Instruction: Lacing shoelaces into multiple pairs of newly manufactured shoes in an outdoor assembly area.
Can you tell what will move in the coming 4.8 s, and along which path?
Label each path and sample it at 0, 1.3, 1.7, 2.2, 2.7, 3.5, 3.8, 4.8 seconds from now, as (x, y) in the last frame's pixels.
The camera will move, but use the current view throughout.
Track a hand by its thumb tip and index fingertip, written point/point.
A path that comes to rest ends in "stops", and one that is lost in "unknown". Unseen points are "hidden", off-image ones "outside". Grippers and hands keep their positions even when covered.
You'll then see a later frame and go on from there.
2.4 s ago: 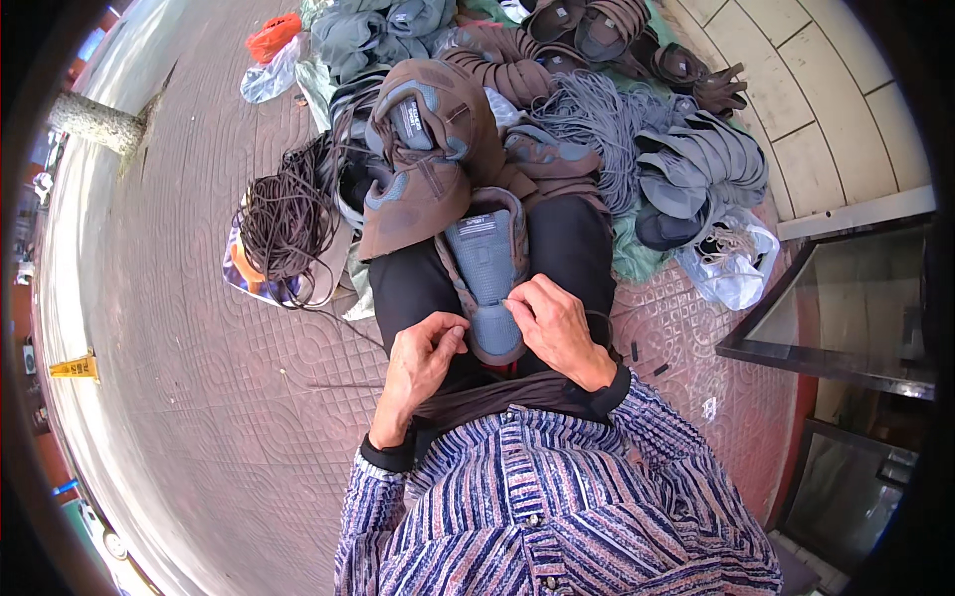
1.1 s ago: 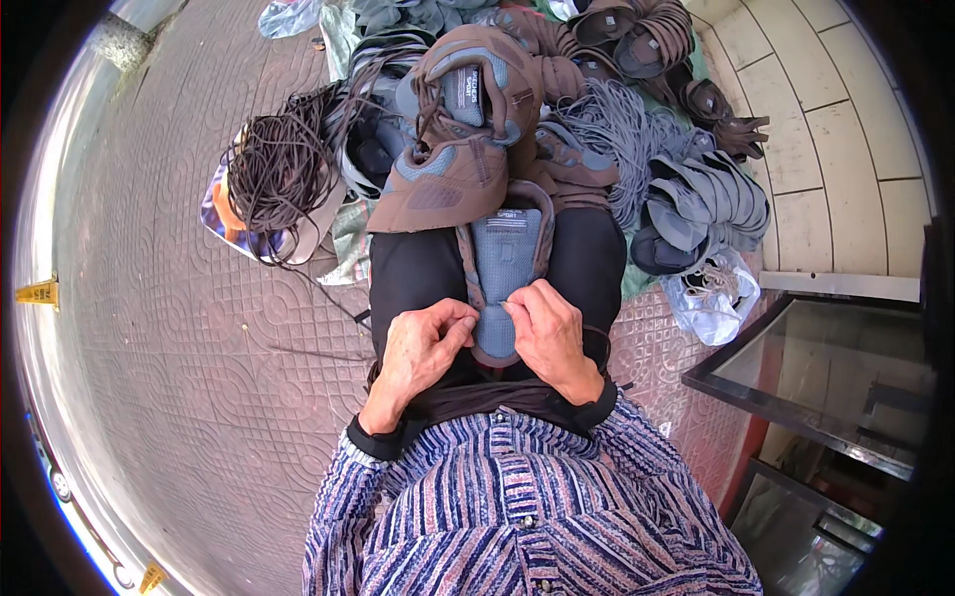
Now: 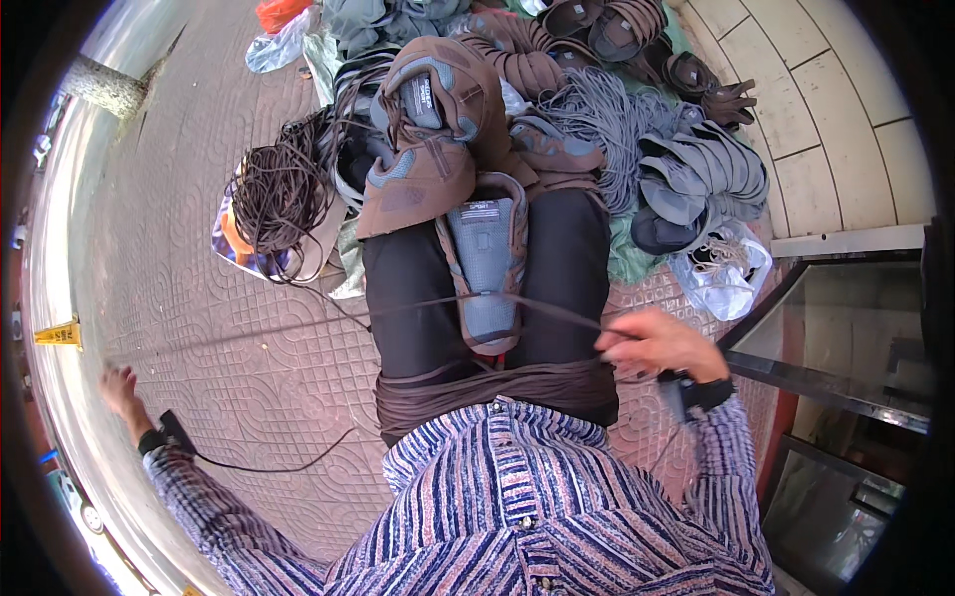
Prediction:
brown shoelace: (486, 295) (498, 295) (516, 285) (514, 282) (521, 283) (529, 280) (523, 282) (474, 287)
left hand: (151, 350)/(146, 340) (236, 310)/(243, 296) (500, 289)/(506, 276) (502, 283)/(510, 287) (504, 281)/(500, 280) (507, 287)/(504, 283) (512, 282)/(502, 290) (454, 292)/(462, 283)
right hand: (617, 357)/(611, 349) (693, 268)/(688, 260) (536, 303)/(542, 299) (527, 308)/(532, 297) (538, 294)/(536, 274) (542, 291)/(549, 269) (537, 304)/(537, 278) (490, 269)/(491, 270)

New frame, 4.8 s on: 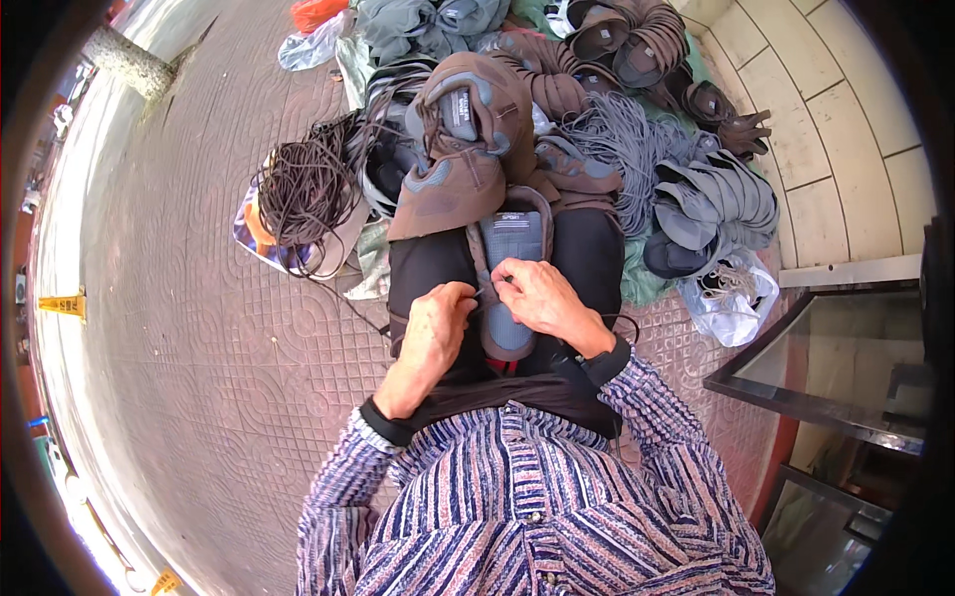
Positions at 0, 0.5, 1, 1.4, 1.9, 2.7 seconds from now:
brown shoelace: (483, 295) (491, 293) (492, 297) (509, 281) (512, 267) (530, 236)
left hand: (463, 300)/(471, 291) (486, 304)/(481, 309) (493, 303)/(484, 304) (487, 275)/(483, 249) (512, 270)/(523, 260) (518, 354)/(536, 319)
right hand: (501, 278)/(501, 280) (504, 293)/(500, 292) (510, 293)/(515, 301) (531, 226)/(532, 220) (515, 258)/(511, 247) outside

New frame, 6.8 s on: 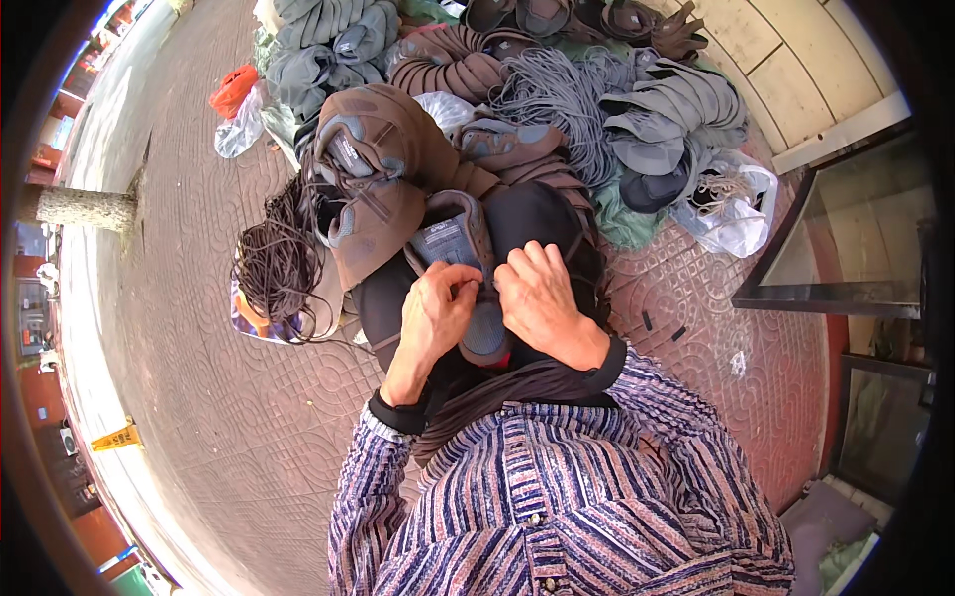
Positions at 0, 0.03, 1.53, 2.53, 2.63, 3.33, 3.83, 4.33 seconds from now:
brown shoelace: (486, 286) (486, 286) (384, 341) (445, 302) (443, 299) (456, 295) (469, 272) (474, 274)
left hand: (474, 283)/(476, 276) (474, 283)/(476, 276) (166, 338)/(172, 325) (434, 299)/(430, 299) (434, 301)/(429, 299) (363, 331)/(371, 300) (401, 298)/(391, 282) (442, 334)/(448, 330)
right hand: (506, 290)/(507, 286) (505, 292)/(507, 287) (419, 318)/(424, 310) (460, 296)/(446, 286) (458, 293)/(448, 288) (557, 155)/(550, 143) (680, 134)/(669, 122) (711, 146)/(701, 135)

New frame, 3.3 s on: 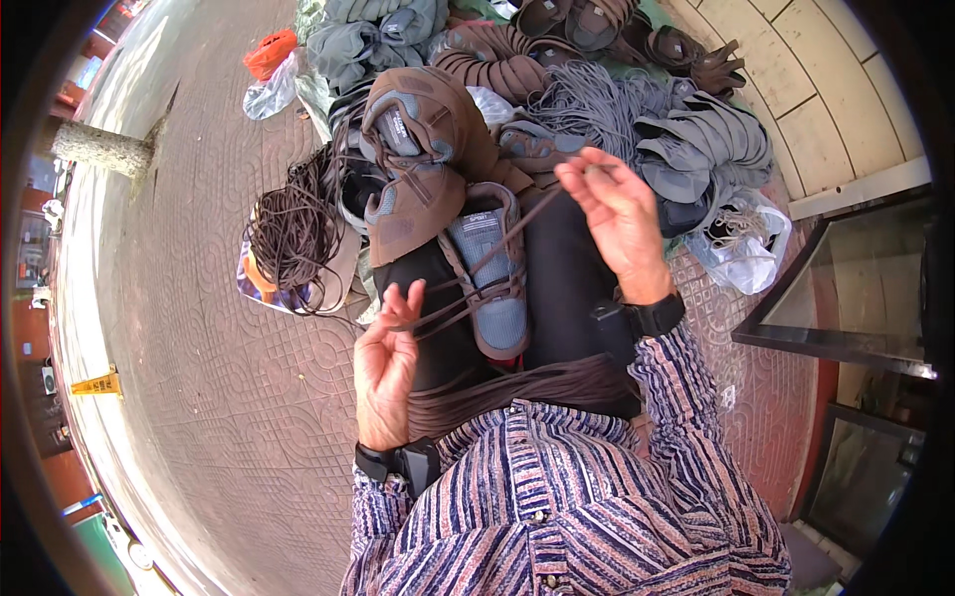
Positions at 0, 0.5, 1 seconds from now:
brown shoelace: (485, 286) (501, 266) (504, 269)
left hand: (382, 310)/(392, 280) (427, 282)/(419, 264) (463, 323)/(469, 320)
right hand: (603, 167)/(597, 154) (715, 166)/(706, 153) (740, 182)/(732, 170)

